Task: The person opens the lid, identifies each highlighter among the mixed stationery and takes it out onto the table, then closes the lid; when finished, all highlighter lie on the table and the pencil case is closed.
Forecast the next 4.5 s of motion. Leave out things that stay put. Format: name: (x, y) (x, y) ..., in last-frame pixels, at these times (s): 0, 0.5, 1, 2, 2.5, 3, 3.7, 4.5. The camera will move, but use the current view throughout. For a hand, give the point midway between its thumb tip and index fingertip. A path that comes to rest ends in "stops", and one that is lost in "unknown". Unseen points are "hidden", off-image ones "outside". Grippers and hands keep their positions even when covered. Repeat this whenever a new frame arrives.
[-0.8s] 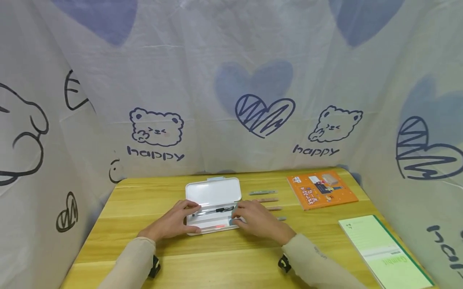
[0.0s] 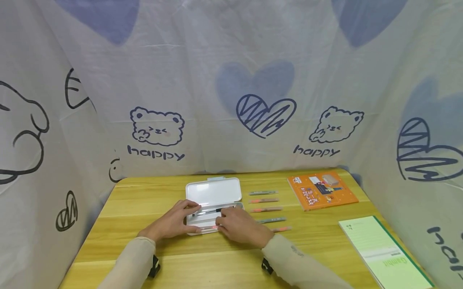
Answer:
pink-orange highlighter: (214, 228) (215, 226) (234, 211) (279, 242) (279, 244) (279, 244) (272, 248) (272, 248)
right hand: (218, 222) (218, 221) (244, 207) (284, 235) (285, 236) (285, 236) (254, 195) (236, 184)

